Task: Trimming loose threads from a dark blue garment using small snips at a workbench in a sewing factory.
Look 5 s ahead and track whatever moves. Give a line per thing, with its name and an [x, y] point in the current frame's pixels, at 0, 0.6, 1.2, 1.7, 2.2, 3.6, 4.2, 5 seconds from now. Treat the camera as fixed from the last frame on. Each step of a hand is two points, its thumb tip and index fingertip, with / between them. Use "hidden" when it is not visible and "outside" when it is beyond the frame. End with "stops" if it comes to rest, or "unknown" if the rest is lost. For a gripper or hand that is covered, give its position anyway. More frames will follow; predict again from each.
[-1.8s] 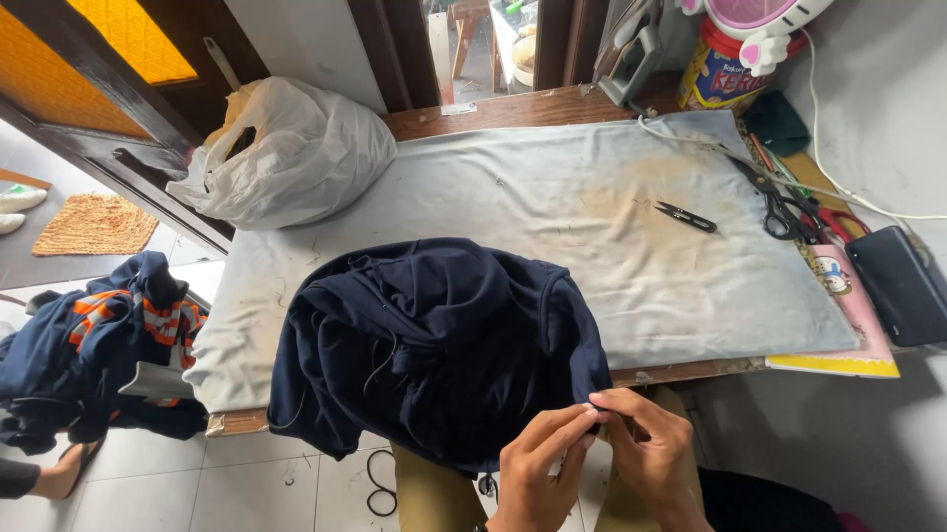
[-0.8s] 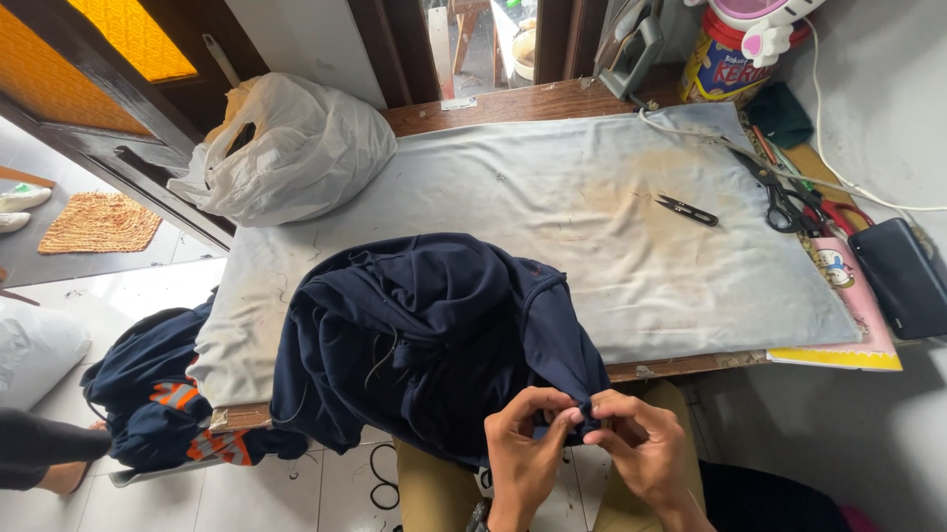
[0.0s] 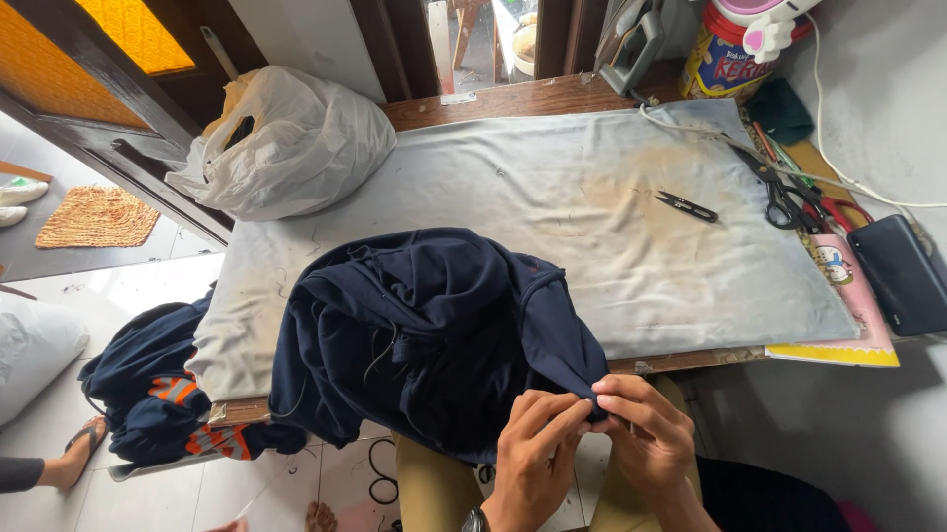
left hand: [579, 416]/[591, 408] [583, 421]/[588, 404] [593, 422]/[590, 417] [567, 419]/[575, 421] [565, 418]/[570, 407] [577, 421]/[576, 403] [569, 413]/[574, 400] [554, 398]/[547, 390]
right hand: [595, 420]/[600, 403] [596, 417]/[606, 416] [592, 421]/[603, 417] [581, 421]/[578, 414] [579, 416]/[577, 419] [582, 418]/[562, 416] [587, 409]/[577, 412] [555, 408]/[548, 386]

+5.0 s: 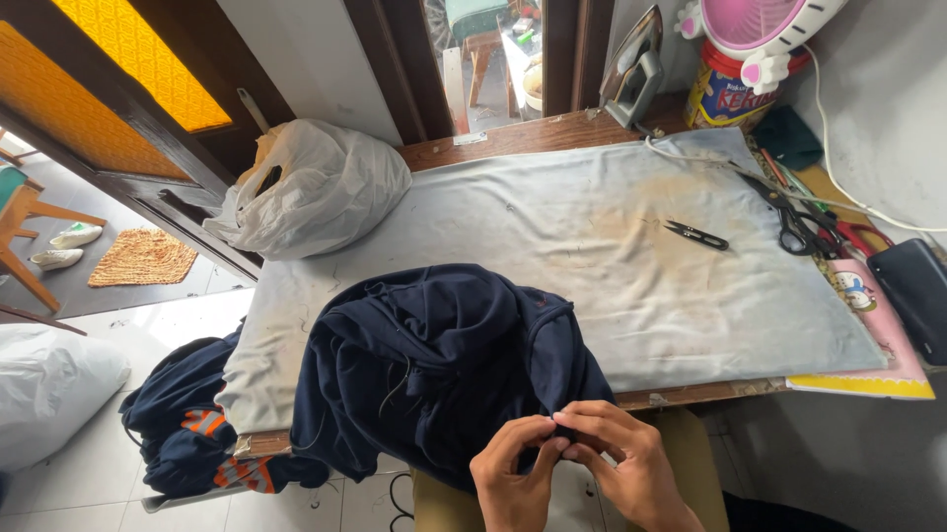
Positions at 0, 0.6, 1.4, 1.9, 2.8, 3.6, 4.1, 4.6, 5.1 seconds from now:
dark blue garment with drawstring: [448, 374] [441, 382] [438, 385] [439, 381] [429, 384] [439, 382] [435, 378] [468, 385] [453, 380]
left hand: [563, 434]/[555, 426] [563, 444]/[558, 418] [567, 435]/[574, 402] [554, 404]/[537, 407] [549, 459]/[558, 458] [521, 461]/[520, 454] [592, 500]/[553, 431] [475, 481]/[433, 485] [370, 428]/[346, 428]
right hand: [566, 444]/[557, 421] [569, 439]/[576, 438] [587, 434]/[582, 408] [591, 440]/[598, 412] [577, 442]/[567, 447] [646, 398]/[634, 407] [611, 445]/[599, 444] [767, 301]/[754, 317] [717, 338]/[699, 347]

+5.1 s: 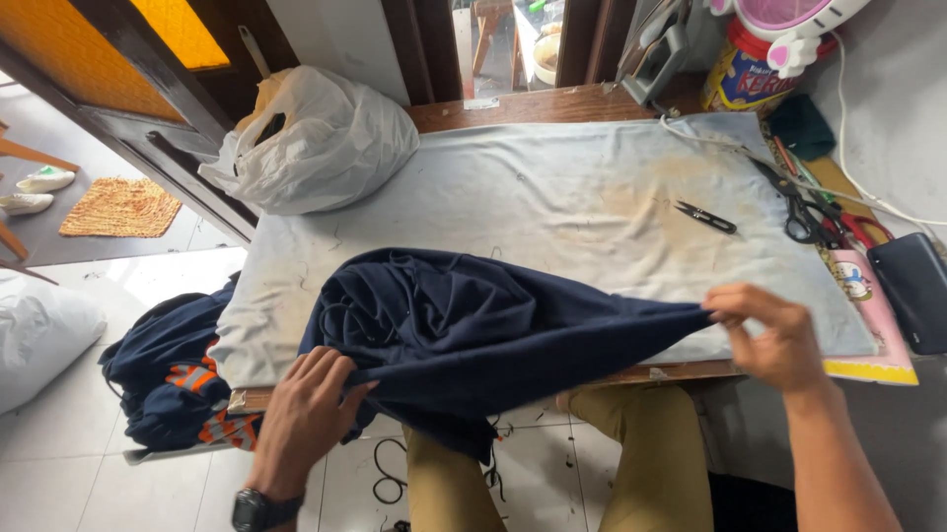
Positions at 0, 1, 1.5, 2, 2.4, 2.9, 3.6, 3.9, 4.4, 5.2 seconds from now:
dark blue garment with drawstring: [462, 340] [455, 356] stops
left hand: [374, 384]/[350, 382] [587, 403]/[585, 406] [577, 409]/[567, 416] [589, 406]/[578, 411] [576, 412]/[572, 417] [599, 422]/[586, 409] [615, 445]/[606, 452] [618, 446]/[613, 452] [576, 399]/[573, 406] [568, 401]/[573, 386]
right hand: [725, 312]/[708, 320] [598, 395]/[590, 393] [627, 385]/[617, 396] [595, 401]/[593, 407] [607, 397]/[597, 396] [588, 411]/[593, 420] [598, 403]/[596, 381] [585, 366]/[582, 363] [606, 332]/[619, 305] [579, 398]/[580, 394]

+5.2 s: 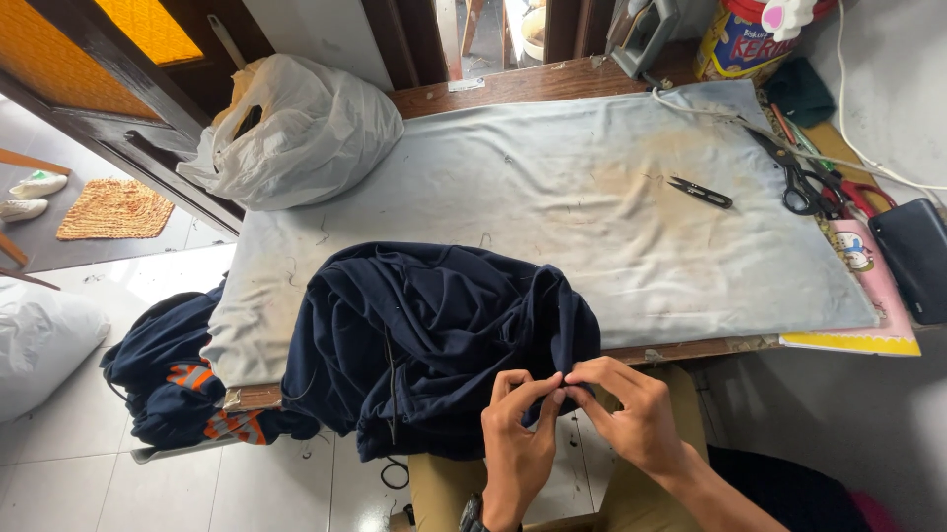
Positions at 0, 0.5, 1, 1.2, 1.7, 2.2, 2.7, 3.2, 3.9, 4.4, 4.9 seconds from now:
left hand: [558, 390]/[563, 374] [560, 392]/[561, 385] [562, 394]/[560, 392] [560, 415]/[557, 417] [540, 422]/[526, 383] [555, 378]/[558, 370] [550, 376]/[549, 383] [556, 384]/[558, 389] [563, 397]/[559, 371] [582, 412]/[570, 383] [571, 409]/[562, 370]
right hand: [569, 387]/[570, 382] [569, 384]/[576, 380] [572, 362]/[581, 373] [603, 324]/[598, 329] [580, 336]/[581, 323] [557, 378]/[557, 384] [558, 391]/[551, 376] [562, 381]/[560, 379] [575, 379]/[577, 388] [570, 382]/[560, 371] [574, 381]/[574, 384]

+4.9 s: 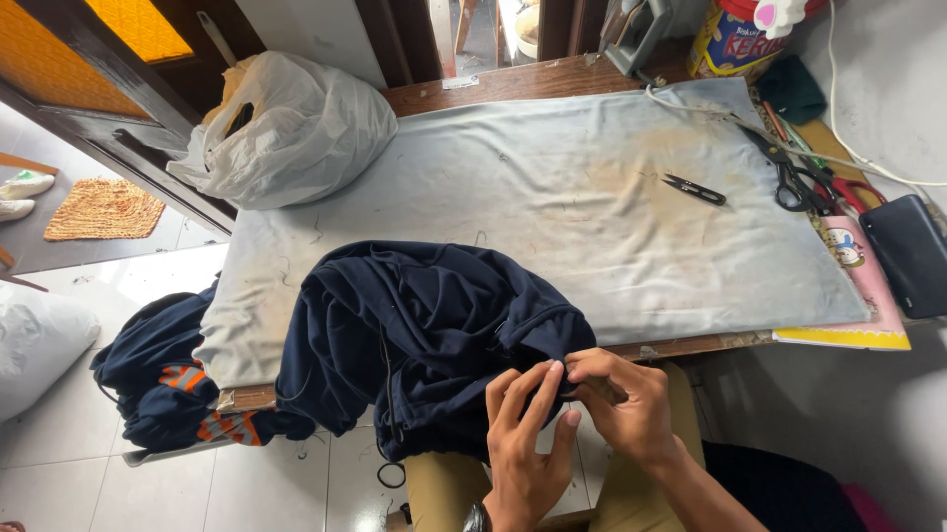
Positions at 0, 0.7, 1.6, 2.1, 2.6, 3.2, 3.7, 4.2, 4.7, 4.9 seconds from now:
dark blue garment with drawstring: [434, 344] [432, 345] [426, 349] [427, 349] [426, 347] [443, 348] [475, 320] [487, 300] [461, 316] [488, 314]
left hand: [570, 407]/[560, 368] [579, 419]/[570, 382] [545, 359]/[546, 370] [553, 352]/[554, 362] [574, 372]/[567, 375] [451, 304]/[451, 317] [2, 266]/[31, 287] unknown
right hand: [572, 380]/[572, 382] [575, 376]/[568, 371] [580, 383]/[574, 375] [583, 388]/[583, 384] [580, 384]/[579, 372] [581, 381]/[578, 358] [719, 281]/[707, 259] [814, 244]/[813, 218] [649, 294]/[616, 276] [748, 301]/[706, 239]

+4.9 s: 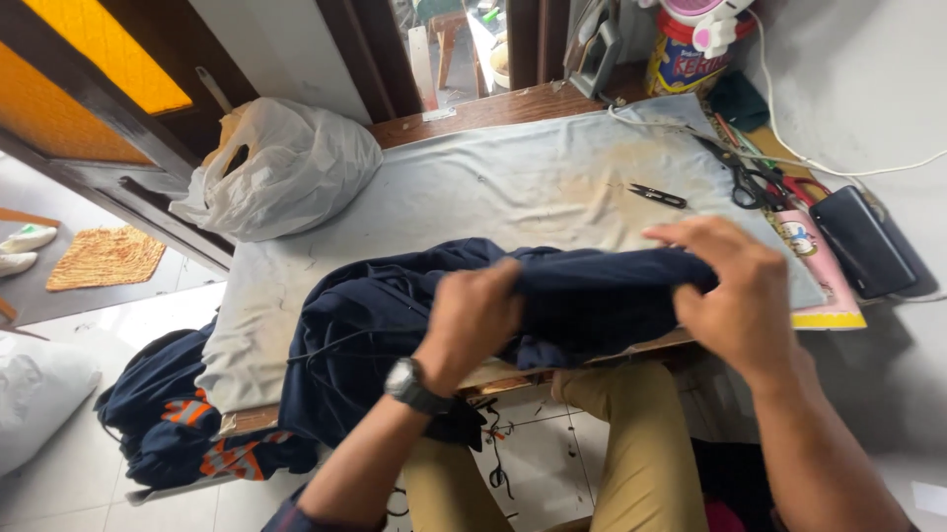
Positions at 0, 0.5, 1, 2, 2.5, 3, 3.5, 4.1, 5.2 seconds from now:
dark blue garment with drawstring: [466, 318] [449, 274] [444, 280] [453, 301] [427, 296] [404, 281] [455, 306] [429, 294] [482, 283]
left hand: [511, 297]/[511, 293] [189, 225]/[191, 229] [189, 247]/[190, 241] [376, 203]/[365, 225] [330, 188]/[323, 182] [304, 148]/[322, 144] [429, 239]/[429, 216] [218, 268]/[204, 269] [345, 187]/[353, 181]
right hand: [693, 286]/[648, 234] [749, 247]/[737, 228] [731, 224]/[731, 197] [498, 352]/[487, 341] [544, 511]/[541, 513] [564, 487]/[561, 494] [511, 268]/[520, 252] [638, 217]/[649, 237] [721, 193]/[699, 168]

